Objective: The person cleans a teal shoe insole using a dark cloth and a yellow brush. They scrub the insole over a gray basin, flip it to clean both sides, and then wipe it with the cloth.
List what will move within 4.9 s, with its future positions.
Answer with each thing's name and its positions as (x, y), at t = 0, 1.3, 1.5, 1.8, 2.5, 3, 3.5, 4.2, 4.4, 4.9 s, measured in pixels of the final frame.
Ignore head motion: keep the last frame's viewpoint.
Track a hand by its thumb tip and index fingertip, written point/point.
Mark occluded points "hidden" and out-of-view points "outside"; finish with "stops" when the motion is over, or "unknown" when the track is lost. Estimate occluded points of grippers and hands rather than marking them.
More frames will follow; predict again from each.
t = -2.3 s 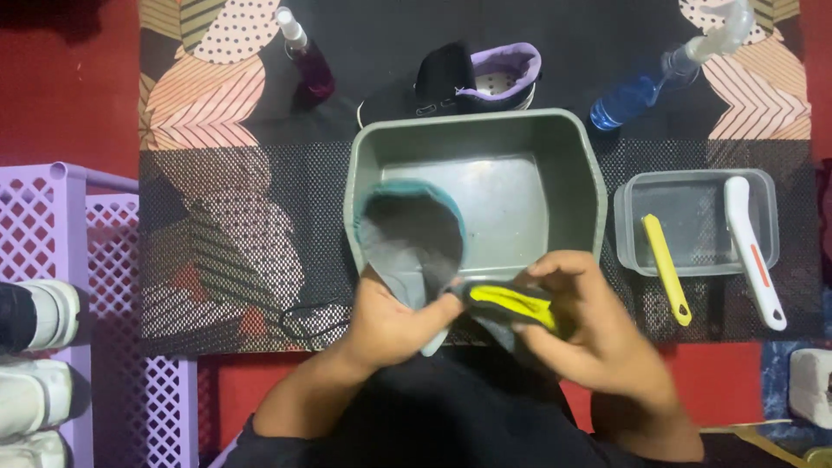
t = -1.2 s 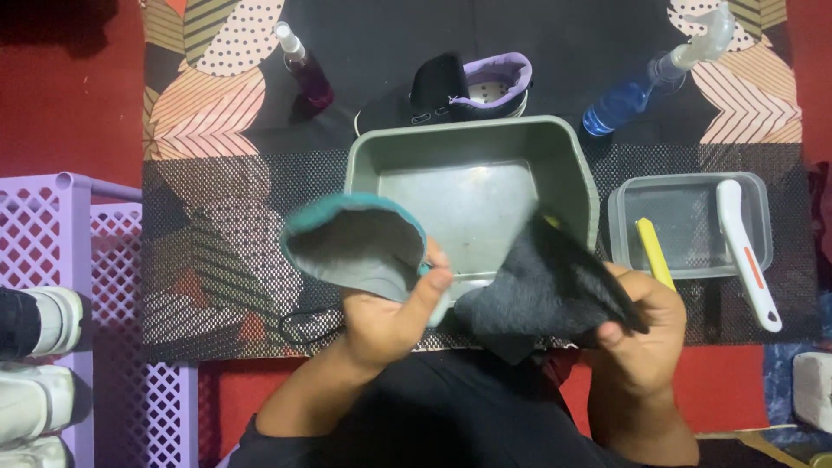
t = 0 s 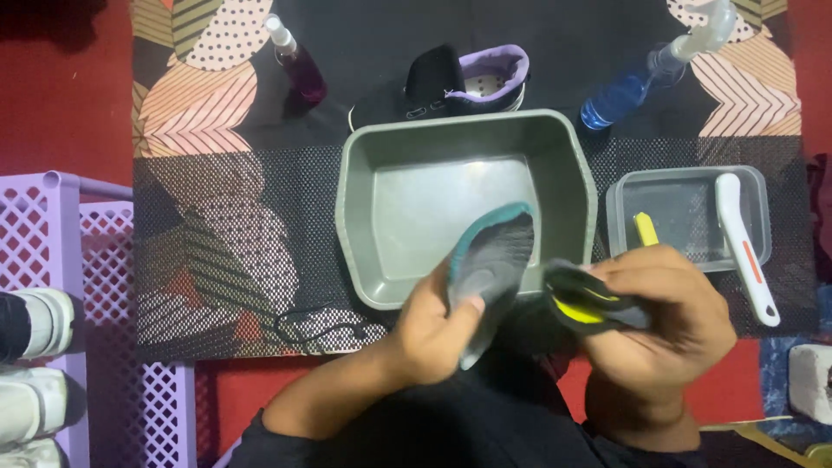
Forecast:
teal and gray shoe insole: (489, 276) (458, 248) (463, 261) (432, 259) (469, 289) (439, 268) (400, 242) (400, 206) (412, 212) (394, 200)
dark gray and yellow cloth: (578, 304) (442, 280) (468, 276) (460, 278) (499, 245) (463, 326) (446, 322) (449, 318) (481, 279) (512, 283)
left hand: (477, 296)/(487, 251) (411, 219)/(458, 197) (422, 217)/(466, 190) (384, 224)/(432, 199) (458, 250)/(475, 236) (399, 215)/(469, 200) (332, 198)/(395, 178) (390, 213)/(449, 208) (413, 222)/(459, 199) (394, 214)/(449, 204)
right hand: (565, 292)/(604, 286) (451, 287)/(439, 268) (481, 283)/(468, 266) (477, 277)/(463, 263) (503, 237)/(493, 241) (482, 332)/(461, 308) (433, 335)/(439, 308) (461, 322)/(438, 301) (492, 289)/(464, 271) (498, 289)/(490, 265)

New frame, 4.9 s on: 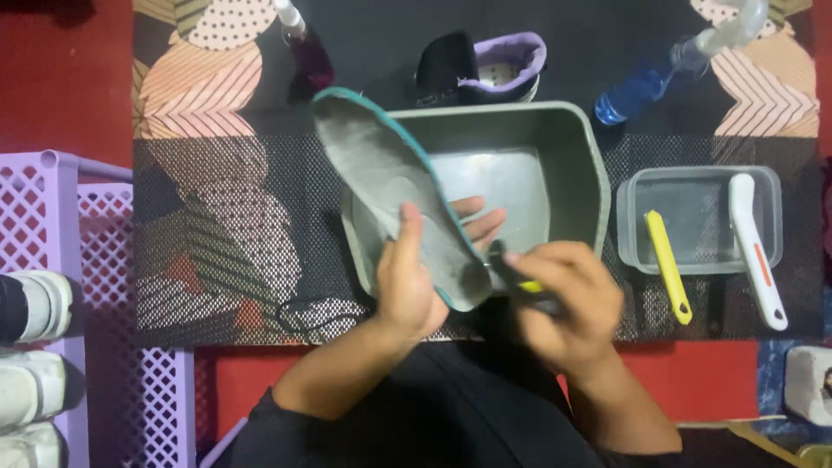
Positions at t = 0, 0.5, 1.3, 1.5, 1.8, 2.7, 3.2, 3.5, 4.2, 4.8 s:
teal and gray shoe insole: (403, 198) (471, 180) (494, 233) (471, 215) (455, 258) (389, 221) (436, 248) (499, 334) (410, 279) (339, 204)
dark gray and yellow cloth: (523, 286) (505, 301) (471, 344) (529, 323) (474, 317) (437, 381) (549, 357) (495, 281) (570, 258) (596, 293)
left hand: (402, 213)/(459, 203) (470, 246)/(422, 183) (433, 237)/(387, 154) (430, 253)/(367, 173) (445, 267)/(467, 244) (348, 192)/(403, 155) (435, 247)/(438, 183) (477, 300)/(497, 272) (399, 307)/(424, 247) (352, 281)/(326, 220)
right hand: (508, 291)/(500, 267) (488, 313)/(497, 298) (486, 360)/(478, 332) (520, 336)/(520, 304) (470, 324)/(467, 311) (447, 387)/(422, 380) (557, 371)/(547, 345) (527, 293)/(522, 273) (556, 252)/(562, 233) (583, 292)/(594, 278)

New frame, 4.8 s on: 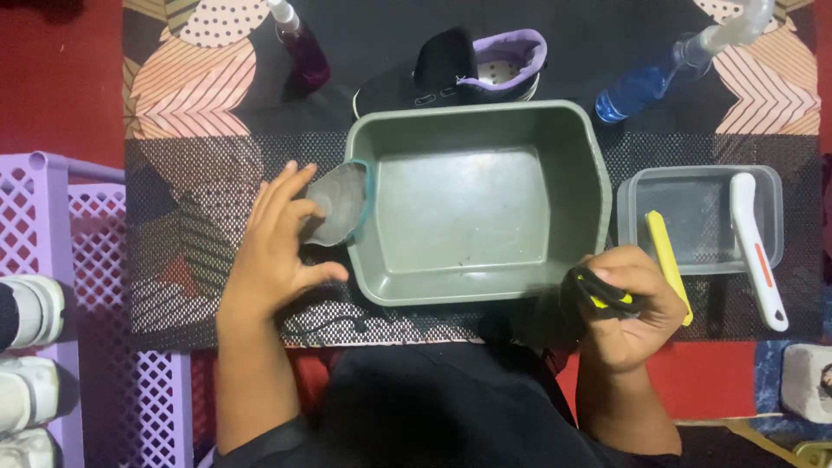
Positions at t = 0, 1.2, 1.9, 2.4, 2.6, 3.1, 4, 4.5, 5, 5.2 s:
teal and gray shoe insole: (334, 205) (295, 204) stops
dark gray and yellow cloth: (598, 296) (597, 319) (572, 286) (533, 313) (493, 327) (468, 305) (452, 327) (476, 308) (544, 306) (541, 303)
left hand: (348, 284)/(322, 222) (497, 376)/(498, 340) (383, 353)/(399, 271) (386, 367)/(399, 346) (340, 338)/(357, 333) (333, 307)/(333, 275) (310, 351)/(304, 337) (432, 303)/(446, 267) (389, 323)/(431, 314) (388, 329)/(423, 333)
right hand: (585, 295)/(597, 281) (670, 278)/(717, 246) (752, 219)/(808, 176) (694, 223)/(712, 188) (665, 246)/(641, 184) (616, 297)/(629, 215) (610, 298)/(620, 284) (495, 374)/(533, 323) (663, 277)/(738, 189) (672, 258)/(746, 182)

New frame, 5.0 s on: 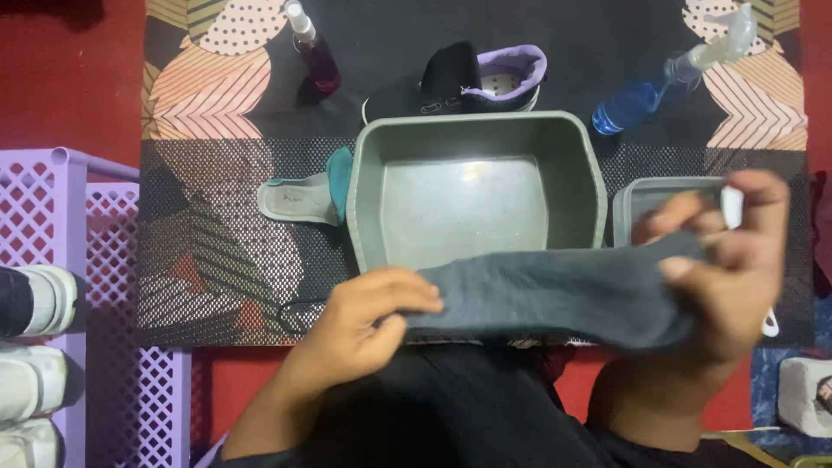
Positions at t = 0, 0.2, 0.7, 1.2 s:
dark gray and yellow cloth: (546, 296) (543, 296) (523, 326) (487, 349)
left hand: (396, 312)/(437, 303) (395, 317)/(429, 321) (440, 333)/(458, 304) (438, 357)/(464, 307)
right hand: (658, 270)/(727, 190) (667, 256)/(735, 186) (562, 307)/(574, 225) (501, 320)/(513, 251)

